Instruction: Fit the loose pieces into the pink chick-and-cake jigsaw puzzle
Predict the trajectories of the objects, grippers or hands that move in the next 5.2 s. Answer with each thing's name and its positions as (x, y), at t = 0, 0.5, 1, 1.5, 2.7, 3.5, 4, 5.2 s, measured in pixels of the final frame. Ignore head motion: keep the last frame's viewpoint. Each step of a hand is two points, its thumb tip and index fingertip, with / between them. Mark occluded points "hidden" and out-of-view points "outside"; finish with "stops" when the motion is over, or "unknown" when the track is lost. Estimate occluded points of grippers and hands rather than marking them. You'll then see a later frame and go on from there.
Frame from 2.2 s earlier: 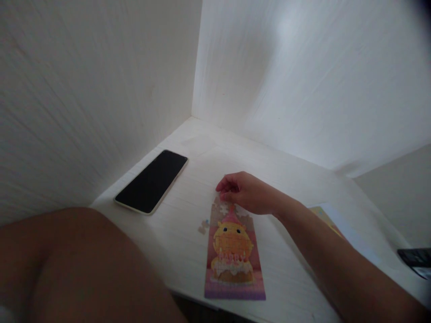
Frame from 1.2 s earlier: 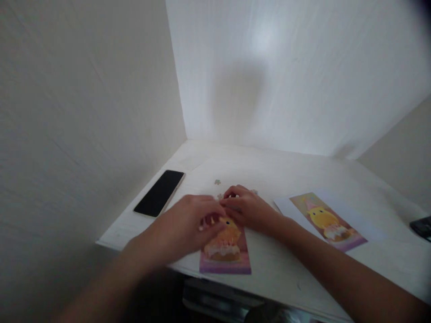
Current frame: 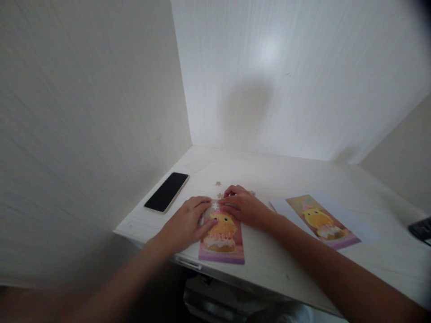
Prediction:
small tan jigsaw piece: (220, 196) (220, 195) (224, 194) (211, 202) (215, 203) (212, 208) (211, 212) (212, 204)
left hand: (215, 222)/(215, 205) (215, 222)/(218, 205) (211, 212)/(213, 197) (209, 214)/(214, 208) (204, 215)/(208, 203) (198, 215)/(203, 208) (206, 227)/(209, 220) (212, 219)/(216, 211)
right hand: (224, 207)/(218, 206) (226, 196)/(216, 196) (228, 195)/(221, 190) (214, 206)/(214, 191) (220, 208)/(216, 207) (215, 222)/(212, 212) (215, 217)/(214, 213) (217, 213)/(214, 205)

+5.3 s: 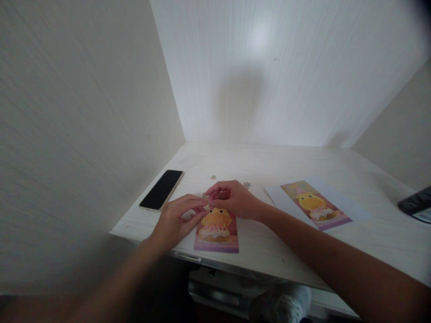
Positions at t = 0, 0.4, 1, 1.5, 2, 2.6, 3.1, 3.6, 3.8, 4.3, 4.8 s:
pinkish-tan jigsaw piece: (196, 211) (196, 211) (196, 211) (196, 211) (196, 211) (196, 211) (196, 211) (196, 211) (196, 211) (197, 208) (207, 200)
small gray-brown jigsaw piece: (247, 184) (247, 184) (247, 184) (247, 184) (247, 184) (246, 182) (247, 182) (246, 181) (245, 179) (243, 174) (243, 175)
left hand: (205, 214)/(209, 206) (209, 209)/(213, 205) (212, 203)/(214, 202) (215, 206)/(216, 202) (213, 200)/(216, 194) (215, 176)/(224, 173) (211, 177)/(219, 172) (206, 185)/(208, 182) (195, 209)/(197, 200) (192, 209)/(194, 212) (192, 210)/(195, 211)
right hand: (210, 206)/(207, 199) (219, 187)/(217, 183) (224, 212)/(221, 202) (224, 212)/(222, 203) (250, 168)/(245, 165) (250, 185)/(245, 182) (252, 185)/(244, 182) (250, 183)/(247, 183) (249, 180)/(246, 178) (245, 175)/(243, 176) (245, 174)/(241, 173)

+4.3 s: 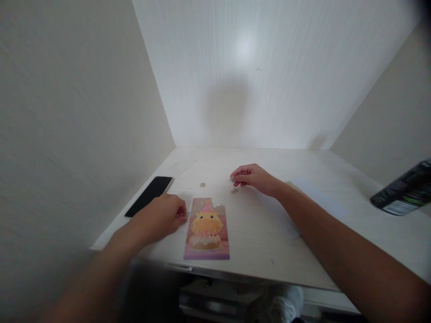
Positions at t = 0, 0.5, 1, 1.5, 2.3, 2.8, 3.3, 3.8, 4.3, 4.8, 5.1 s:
pinkish-tan jigsaw piece: (187, 215) (197, 206) (209, 196) (208, 197) (207, 194) stops
small gray-brown jigsaw piece: (232, 179) (233, 179) (212, 192) (211, 195) (210, 191) (207, 190) (209, 190) stops
left hand: (181, 216)/(184, 219) (181, 217)/(184, 219) (216, 204)/(212, 200) (213, 202)/(205, 197) (212, 196)/(205, 194) (212, 195)/(205, 193) (211, 200)/(206, 192) (209, 198)/(205, 194) (210, 200)/(206, 193) (211, 201)/(204, 193) (211, 202)/(202, 189)
right hand: (234, 179)/(232, 180) (234, 178)/(231, 177) (214, 194)/(211, 190) (212, 195)/(211, 193) (209, 193)/(209, 189) (208, 193)/(208, 190) (210, 192)/(209, 190) (210, 195)/(210, 192) stops

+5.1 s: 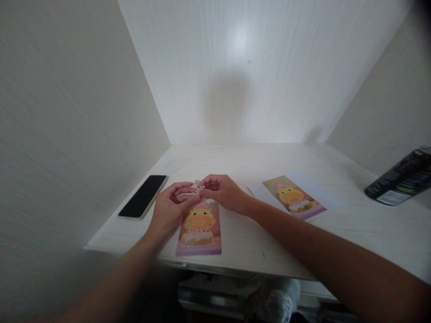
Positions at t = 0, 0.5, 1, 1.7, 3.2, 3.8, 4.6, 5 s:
pinkish-tan jigsaw piece: (197, 191) (201, 182) (202, 176) (210, 186) (199, 198) (204, 199) stops
small gray-brown jigsaw piece: (199, 189) (203, 180) (206, 176) (214, 185) (204, 198) (209, 200) stops
left hand: (201, 198)/(193, 186) (204, 184)/(198, 180) (204, 178)/(199, 172) (214, 184)/(216, 174) (194, 208)/(197, 198) (198, 207)/(206, 197) (204, 200)/(209, 201) (207, 198)/(209, 196)
right hand: (199, 194)/(199, 191) (204, 182)/(205, 180) (208, 181)/(207, 180) (213, 186)/(215, 182) (210, 199)/(209, 199) (215, 199)/(212, 199) stops

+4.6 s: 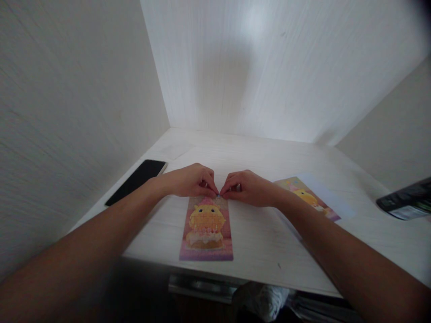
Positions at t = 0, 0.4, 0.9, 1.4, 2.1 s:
small brown jigsaw piece: hidden hidden (237, 181) (238, 184) (215, 185)
left hand: (214, 196)/(219, 197) (217, 194)/(218, 192) (221, 197)/(211, 190) (207, 170)/(204, 167) (202, 176)/(204, 174)
right hand: (227, 195)/(221, 198) (225, 194)/(223, 197) (237, 170)/(239, 171) (241, 187)/(237, 185) (218, 185)/(218, 183)

